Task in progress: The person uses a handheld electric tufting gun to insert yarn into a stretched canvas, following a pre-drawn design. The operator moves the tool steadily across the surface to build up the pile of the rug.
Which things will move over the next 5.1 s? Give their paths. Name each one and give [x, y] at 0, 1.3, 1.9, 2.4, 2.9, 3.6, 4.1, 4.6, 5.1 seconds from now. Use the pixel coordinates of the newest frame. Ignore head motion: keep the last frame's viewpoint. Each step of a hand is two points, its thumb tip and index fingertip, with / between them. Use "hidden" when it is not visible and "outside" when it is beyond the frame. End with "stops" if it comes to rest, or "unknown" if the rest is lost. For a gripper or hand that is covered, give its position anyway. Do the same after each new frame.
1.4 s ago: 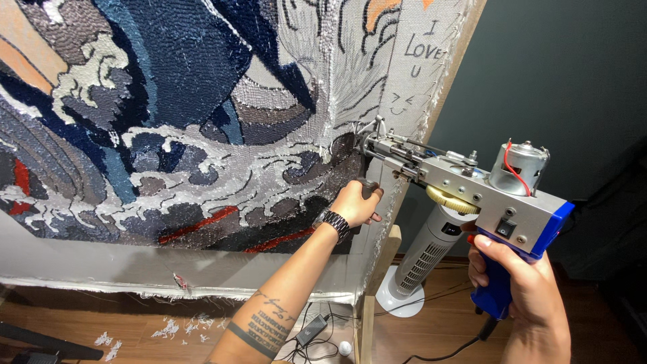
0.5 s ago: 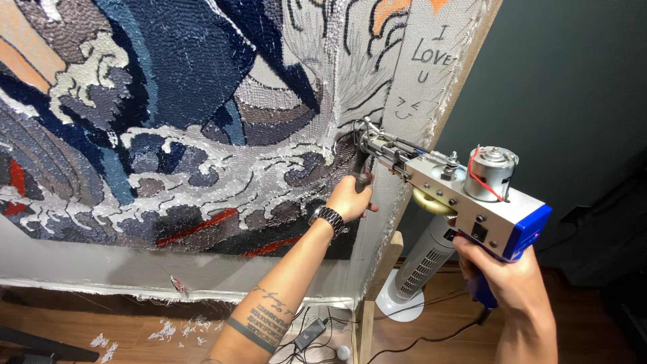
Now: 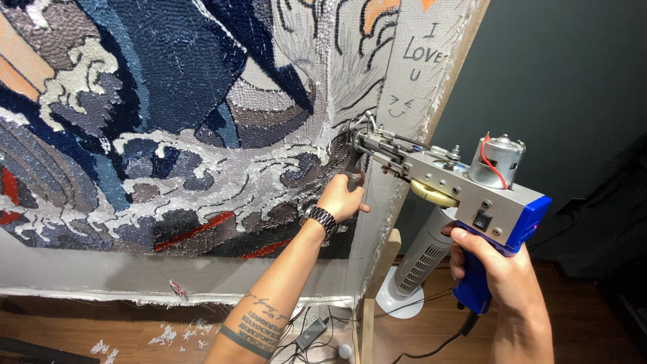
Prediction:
silver and blue electric tufting gun: [462, 191] [489, 206] [494, 212] [484, 203] [464, 191] [468, 190] [475, 186] [493, 202] [503, 212]
left hand: [359, 189]/[362, 190] [392, 182]/[399, 185] [398, 200]/[399, 206] [391, 191]/[392, 196] [383, 181]/[381, 181] [375, 178]/[373, 171] [377, 171]/[374, 162] [395, 182]/[404, 186] [394, 196]/[402, 203]
right hand: [456, 233]/[448, 233] [487, 252]/[480, 241] [494, 261]/[484, 247] [486, 248]/[481, 241] [462, 232]/[462, 233] [465, 231]/[455, 235] [470, 227]/[459, 230] [497, 247]/[481, 239] [510, 259]/[497, 247]

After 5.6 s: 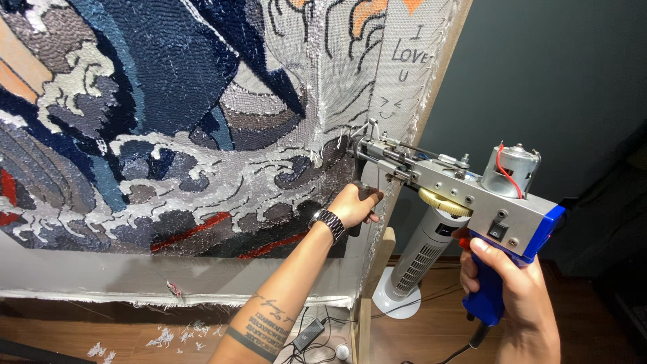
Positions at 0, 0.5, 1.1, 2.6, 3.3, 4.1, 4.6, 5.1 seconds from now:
silver and blue electric tufting gun: [473, 198] [461, 189] [456, 190] [499, 201] [475, 196] [454, 190] [455, 188] [466, 192]
left hand: [381, 192]/[383, 200] [377, 185]/[377, 192] [364, 185]/[371, 176] [388, 189]/[394, 199] [384, 189]/[381, 198] [372, 178]/[373, 188] [372, 173]/[374, 176] [377, 170]/[378, 171]
right hand: [475, 243]/[470, 232] [458, 230]/[460, 229] [453, 230]/[448, 230] [506, 248]/[498, 225] [482, 241]/[470, 235] [454, 231]/[446, 227] [456, 230]/[451, 231] [464, 231]/[461, 235]

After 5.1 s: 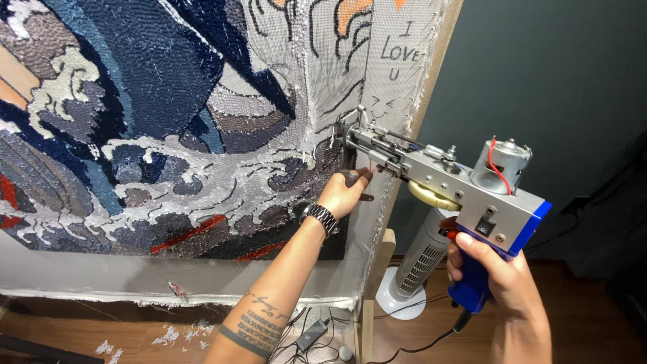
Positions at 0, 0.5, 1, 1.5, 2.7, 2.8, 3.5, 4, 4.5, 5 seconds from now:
silver and blue electric tufting gun: [464, 195] [504, 212] [484, 210] [474, 201] [454, 190] [453, 188] [489, 209] [486, 208] [475, 201] [453, 190]
left hand: [372, 172]/[375, 173] [391, 193]/[397, 202] [385, 199]/[387, 207] [382, 194]/[384, 200] [363, 176]/[359, 181] [363, 174]/[357, 184] [391, 190]/[395, 193] [388, 200]/[390, 207] [387, 195]/[388, 206] [373, 180]/[374, 189]
right hand: [460, 238]/[458, 241] [508, 266]/[485, 237] [490, 262]/[484, 229] [478, 253]/[461, 235] [451, 239]/[448, 230] [452, 238]/[446, 233] [496, 265]/[490, 234] [494, 265]/[484, 240] [480, 255]/[476, 228] [454, 239]/[450, 230]

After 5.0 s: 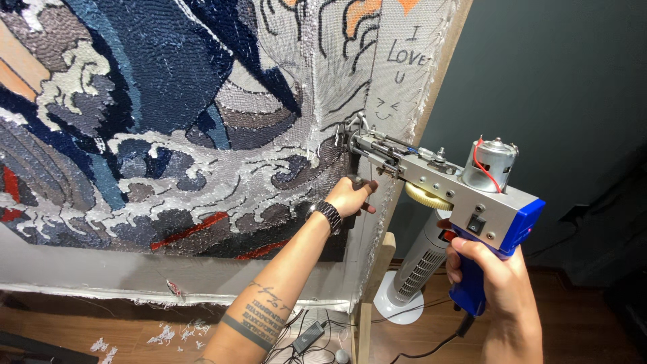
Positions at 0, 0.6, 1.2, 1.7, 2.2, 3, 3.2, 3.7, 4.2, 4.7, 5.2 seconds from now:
silver and blue electric tufting gun: [455, 193] [461, 192] [481, 207] [485, 211] [474, 205] [456, 195] [455, 194] [458, 187] [486, 210] [483, 212] [473, 202]
left hand: [376, 182]/[376, 191] [376, 173]/[377, 182] [390, 190]/[394, 195] [390, 198]/[390, 206] [385, 194]/[385, 200] [374, 181]/[376, 189] [374, 182]/[375, 187] [375, 174]/[376, 171] [386, 193]/[395, 199] [391, 204]/[388, 215] [387, 196]/[385, 207]
right hand: [457, 241]/[452, 232] [460, 238]/[455, 232] [487, 260]/[479, 230] [493, 266]/[477, 247] [478, 255]/[462, 239] [456, 243]/[454, 237] [455, 242]/[445, 235] [458, 238]/[457, 220] [491, 265]/[488, 236] [491, 269]/[482, 243] [478, 253]/[467, 238]

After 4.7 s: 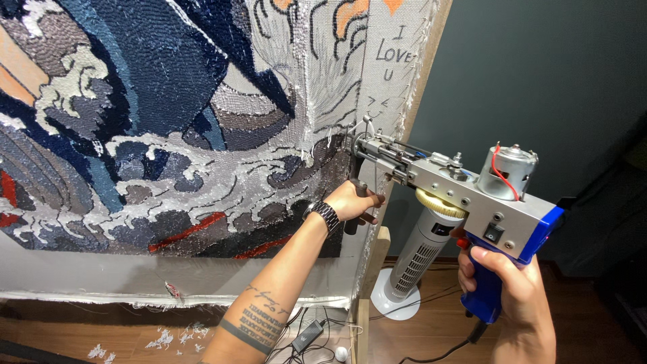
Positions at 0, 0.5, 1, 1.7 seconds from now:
silver and blue electric tufting gun: [470, 200] [461, 192] [447, 185] [451, 180]
left hand: [385, 197]/[382, 208] [381, 189]/[379, 200] [374, 177]/[372, 186] [373, 169]/[372, 167]
right hand: [477, 251]/[470, 229] [465, 237]/[456, 224] [448, 228]/[442, 218] [451, 224]/[451, 214]

